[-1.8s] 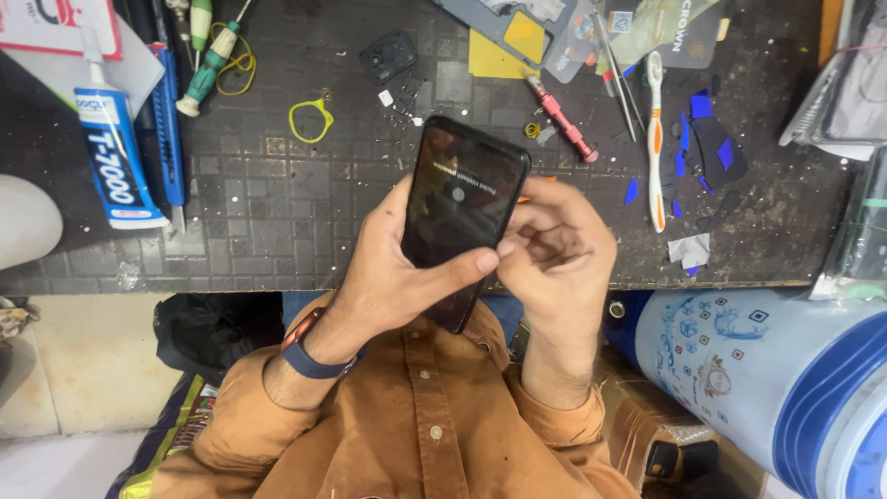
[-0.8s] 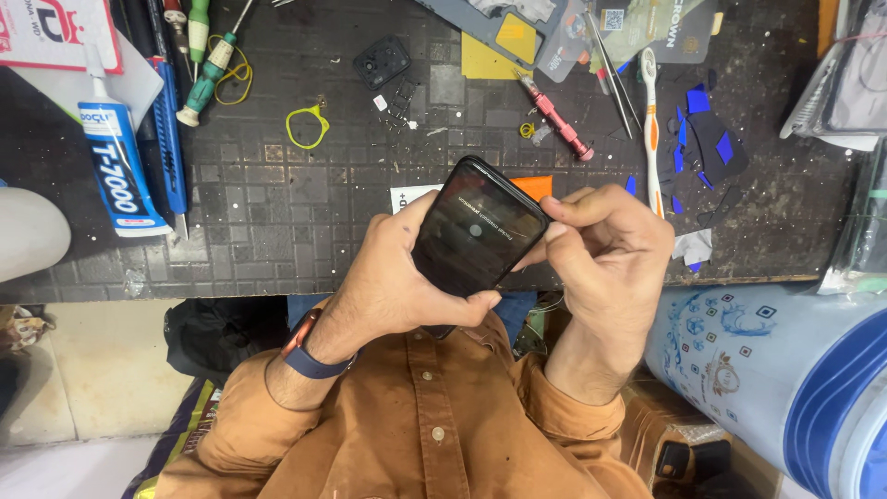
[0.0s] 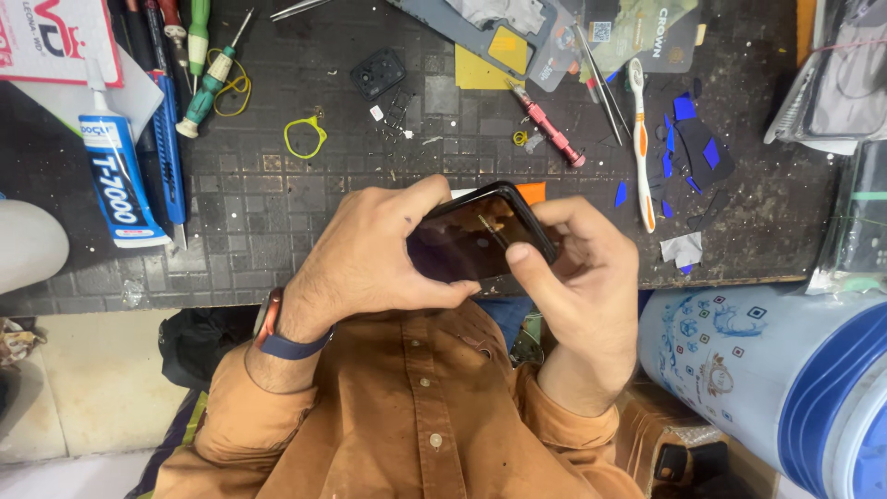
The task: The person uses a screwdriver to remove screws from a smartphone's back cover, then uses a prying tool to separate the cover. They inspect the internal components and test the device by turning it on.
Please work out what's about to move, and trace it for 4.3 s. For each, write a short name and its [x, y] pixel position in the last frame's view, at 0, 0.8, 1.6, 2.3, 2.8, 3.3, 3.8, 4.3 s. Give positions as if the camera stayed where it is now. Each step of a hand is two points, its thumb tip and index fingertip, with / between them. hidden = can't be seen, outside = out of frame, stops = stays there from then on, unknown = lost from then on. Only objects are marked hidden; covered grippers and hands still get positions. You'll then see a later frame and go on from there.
black smartphone: [474, 240] [491, 187] [441, 190] [446, 156] [437, 163] [433, 174] [438, 184] [445, 192]
left hand: [471, 285]/[441, 220] [459, 179]/[475, 149] [449, 133]/[443, 119] [463, 110]/[446, 100] [464, 126]/[439, 98] [453, 134]/[420, 84] [468, 154]/[413, 73] [487, 180]/[432, 55]
right hand: [511, 250]/[521, 222] [516, 264]/[550, 258] [458, 221]/[476, 196] [472, 215]/[478, 199] [473, 231]/[480, 216] [486, 257]/[489, 261] [492, 285]/[499, 287] [486, 302]/[495, 274]

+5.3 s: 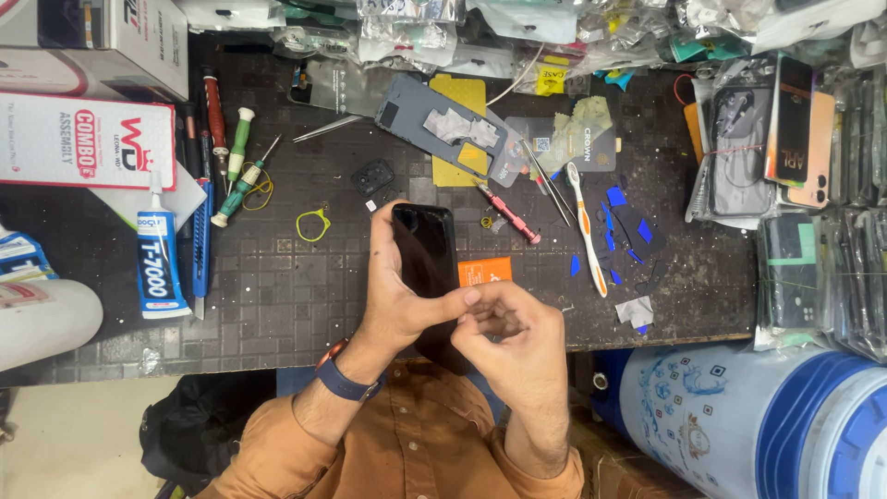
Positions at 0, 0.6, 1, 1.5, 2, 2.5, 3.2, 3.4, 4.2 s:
black smartphone: [432, 284] [435, 288] [444, 296] [443, 289] [453, 283] [469, 284] [441, 278] [403, 261] [406, 255]
left hand: [474, 293]/[421, 205] [458, 297]/[428, 209] [473, 320]/[440, 217] [472, 323]/[445, 224] [475, 334]/[452, 228] [480, 327]/[457, 221] [416, 224]/[454, 234] [397, 210]/[426, 214] [404, 197]/[398, 194]
right hand: [463, 317]/[464, 300] [467, 300]/[471, 280] [483, 281]/[478, 275] [488, 283]/[496, 235] [507, 281]/[504, 272] [488, 303]/[496, 263] [439, 320]/[467, 324] [409, 329]/[436, 326] [425, 338]/[441, 313]

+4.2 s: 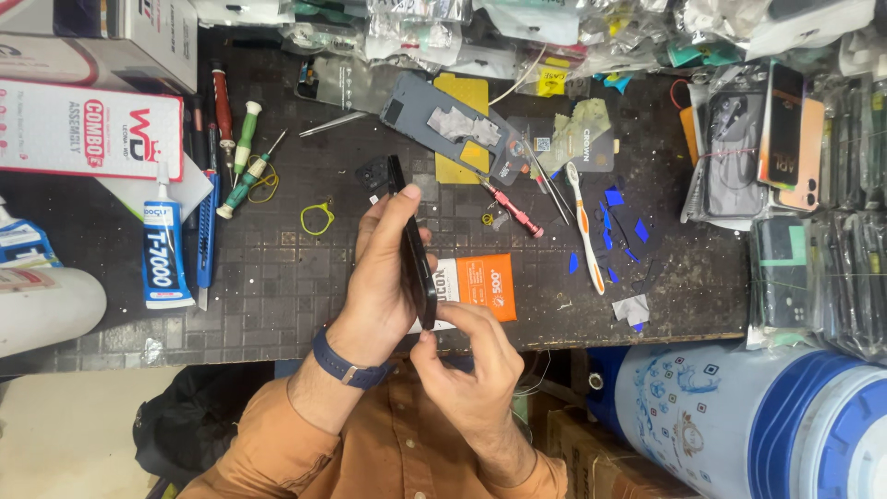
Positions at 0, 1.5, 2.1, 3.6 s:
left hand: [410, 192]/[402, 191] [423, 217]/[389, 190] [426, 222]/[376, 176] [440, 240]/[361, 156]
right hand: [430, 331]/[445, 305] [451, 329]/[461, 324] [455, 337]/[460, 307] [447, 315]/[442, 296]

